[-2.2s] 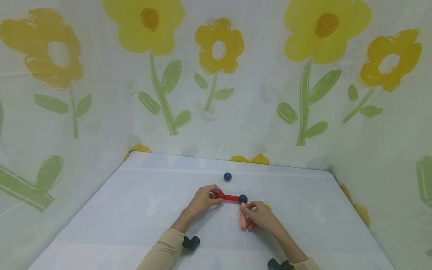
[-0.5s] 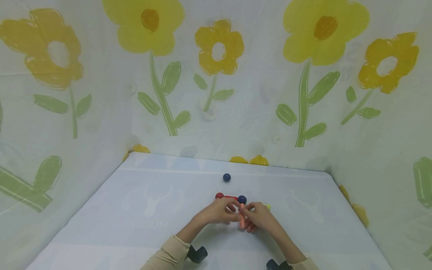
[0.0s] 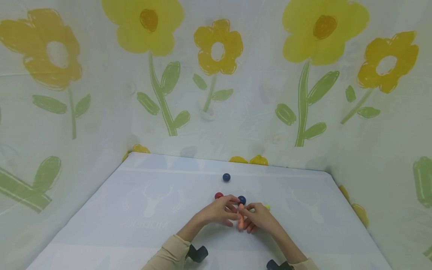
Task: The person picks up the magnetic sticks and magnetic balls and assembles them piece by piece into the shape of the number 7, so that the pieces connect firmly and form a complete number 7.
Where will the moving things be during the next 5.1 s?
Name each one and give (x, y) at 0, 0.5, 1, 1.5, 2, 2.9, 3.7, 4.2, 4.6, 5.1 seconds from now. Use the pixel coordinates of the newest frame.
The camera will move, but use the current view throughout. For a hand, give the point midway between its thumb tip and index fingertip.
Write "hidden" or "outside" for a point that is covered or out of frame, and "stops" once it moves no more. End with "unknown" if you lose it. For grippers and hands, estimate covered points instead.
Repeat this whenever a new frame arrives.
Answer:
right hand: (239, 211) (239, 212) (238, 211) (238, 213) (238, 213) (238, 215) (244, 212) (253, 206) (259, 206) (262, 210)

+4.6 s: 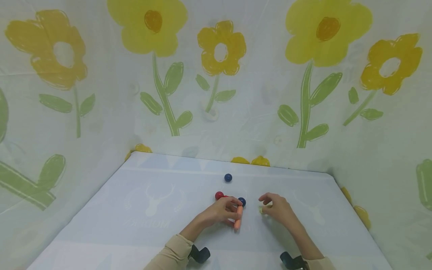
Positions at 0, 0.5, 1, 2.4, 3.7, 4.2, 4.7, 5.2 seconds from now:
lime green magnetic stick: (263, 209) (265, 208) (266, 209) (256, 214) (247, 228) (246, 233) (242, 235) (240, 235)
right hand: (261, 207) (263, 211) (264, 212) (254, 216) (243, 228) (242, 232) (239, 234) (237, 233)

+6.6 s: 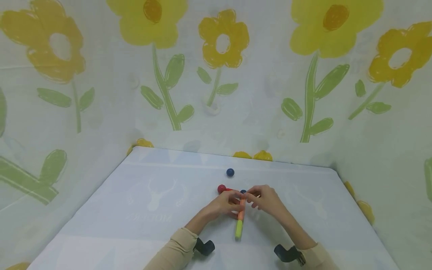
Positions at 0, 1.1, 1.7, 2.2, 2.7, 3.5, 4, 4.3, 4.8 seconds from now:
dark blue magnetic ball: (230, 173) (230, 173) (230, 173) (233, 174) (235, 175) (239, 174) (244, 180) (247, 185) (250, 201)
right hand: (244, 197) (234, 174) (228, 175) (231, 176) (232, 177) (235, 176) (242, 182) (245, 187) (247, 204)

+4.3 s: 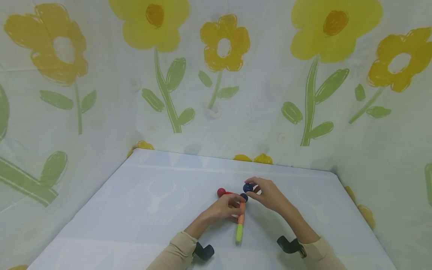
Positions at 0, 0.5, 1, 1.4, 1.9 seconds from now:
dark blue magnetic ball: (248, 188) (251, 204) (249, 224) (246, 239) (243, 249)
right hand: (245, 190) (247, 207) (245, 228) (242, 243) (238, 254)

